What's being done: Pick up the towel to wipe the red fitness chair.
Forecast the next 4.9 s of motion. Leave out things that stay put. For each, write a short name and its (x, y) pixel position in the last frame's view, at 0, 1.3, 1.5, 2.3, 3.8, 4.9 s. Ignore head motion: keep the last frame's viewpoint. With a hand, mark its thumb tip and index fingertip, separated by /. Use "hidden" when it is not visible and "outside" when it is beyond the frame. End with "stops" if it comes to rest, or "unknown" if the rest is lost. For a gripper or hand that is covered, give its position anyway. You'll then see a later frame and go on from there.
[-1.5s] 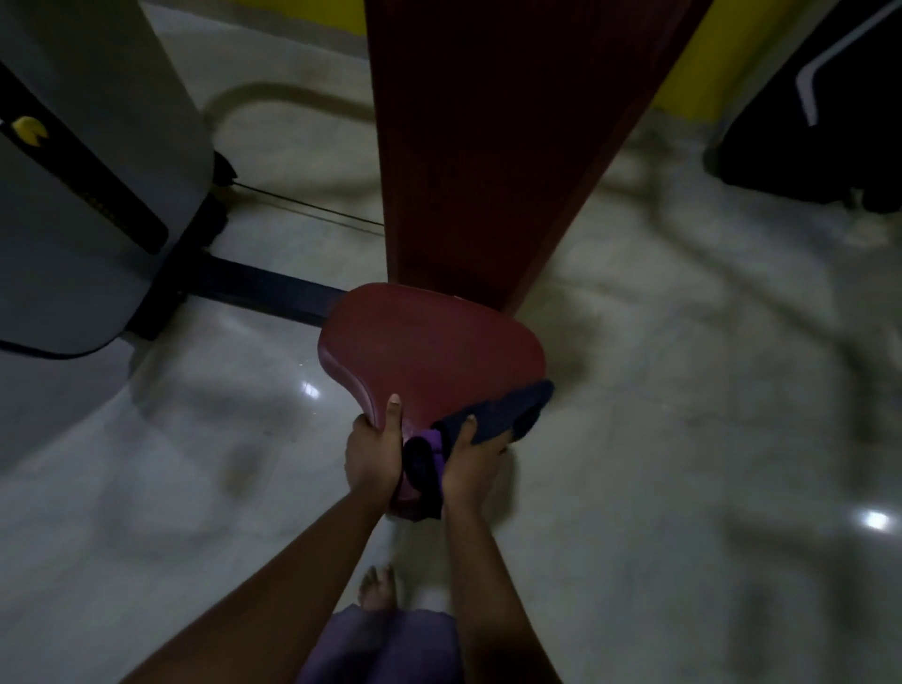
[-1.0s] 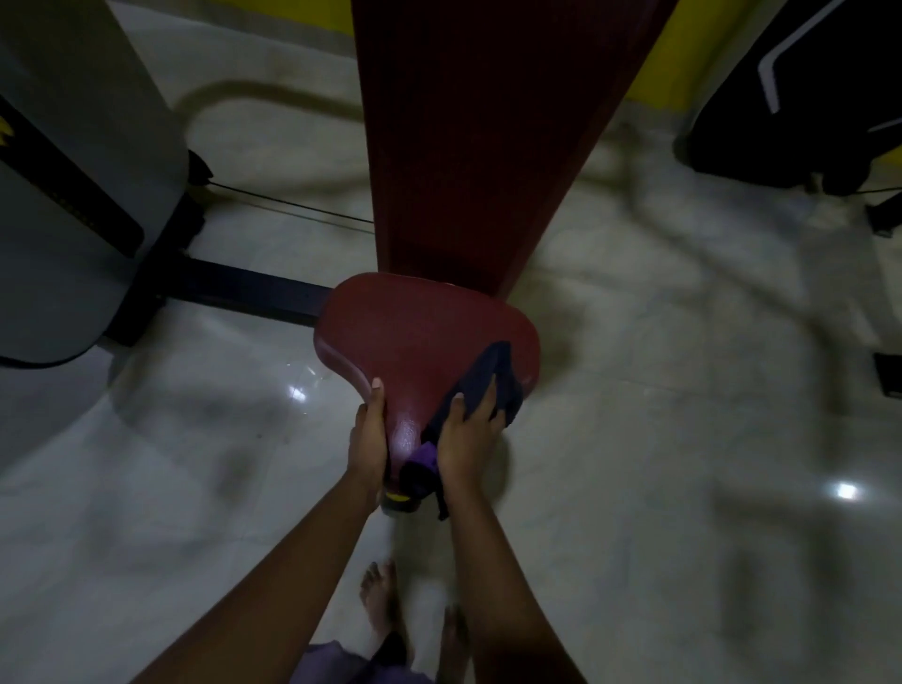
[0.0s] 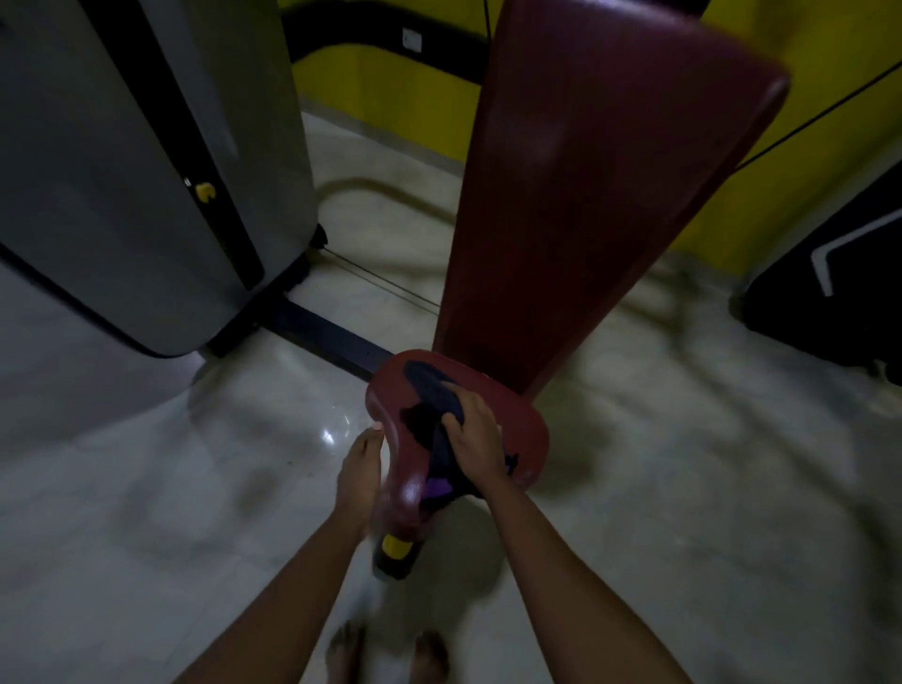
dark blue and purple towel: (448, 430) (452, 123) outside outside outside outside
left hand: (376, 424)/(379, 425) (509, 46)/(509, 69) outside outside outside outside
right hand: (447, 412)/(446, 385) (442, 99)/(506, 28) outside outside outside outside

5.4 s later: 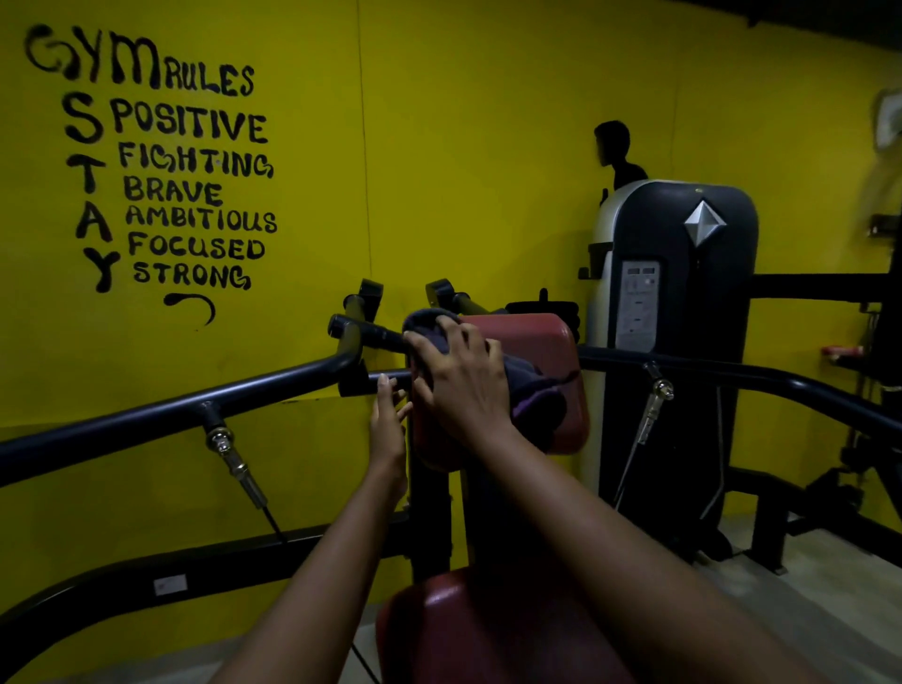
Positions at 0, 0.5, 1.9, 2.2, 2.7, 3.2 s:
dark blue and purple towel: (493, 378) (499, 421) outside hidden outside outside
left hand: (386, 376)/(403, 377) (377, 370)/(408, 375) outside unknown
right hand: (421, 374)/(421, 332) (438, 412)/(426, 392) outside outside unknown

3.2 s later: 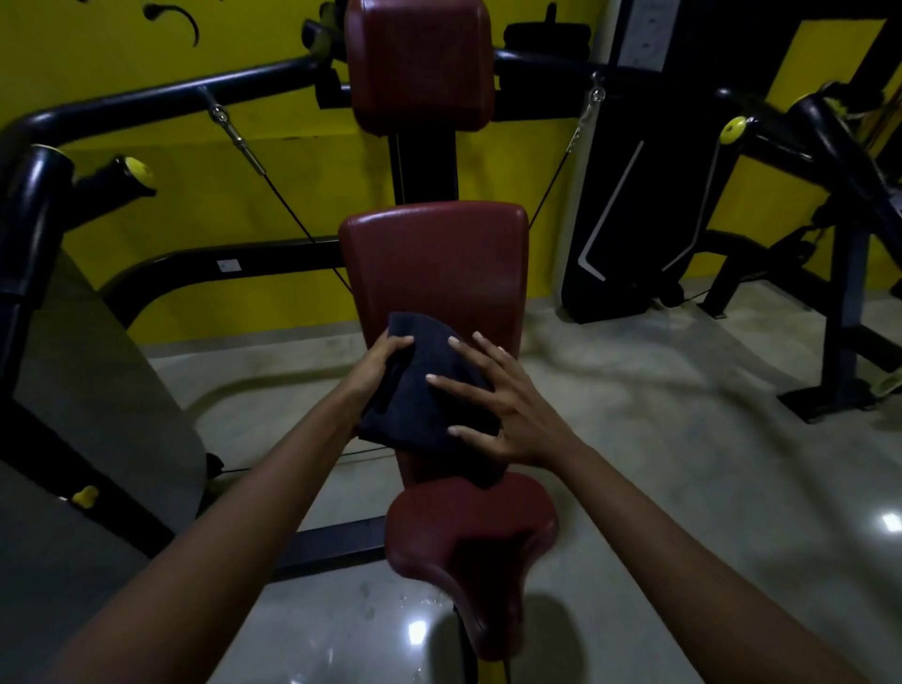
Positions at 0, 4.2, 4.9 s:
dark blue and purple towel: (430, 398) (390, 456) outside
left hand: (415, 338)/(431, 338) (372, 400)/(363, 397) outside
right hand: (451, 418)/(435, 365) (412, 432)/(434, 426) (227, 662)/(221, 621)

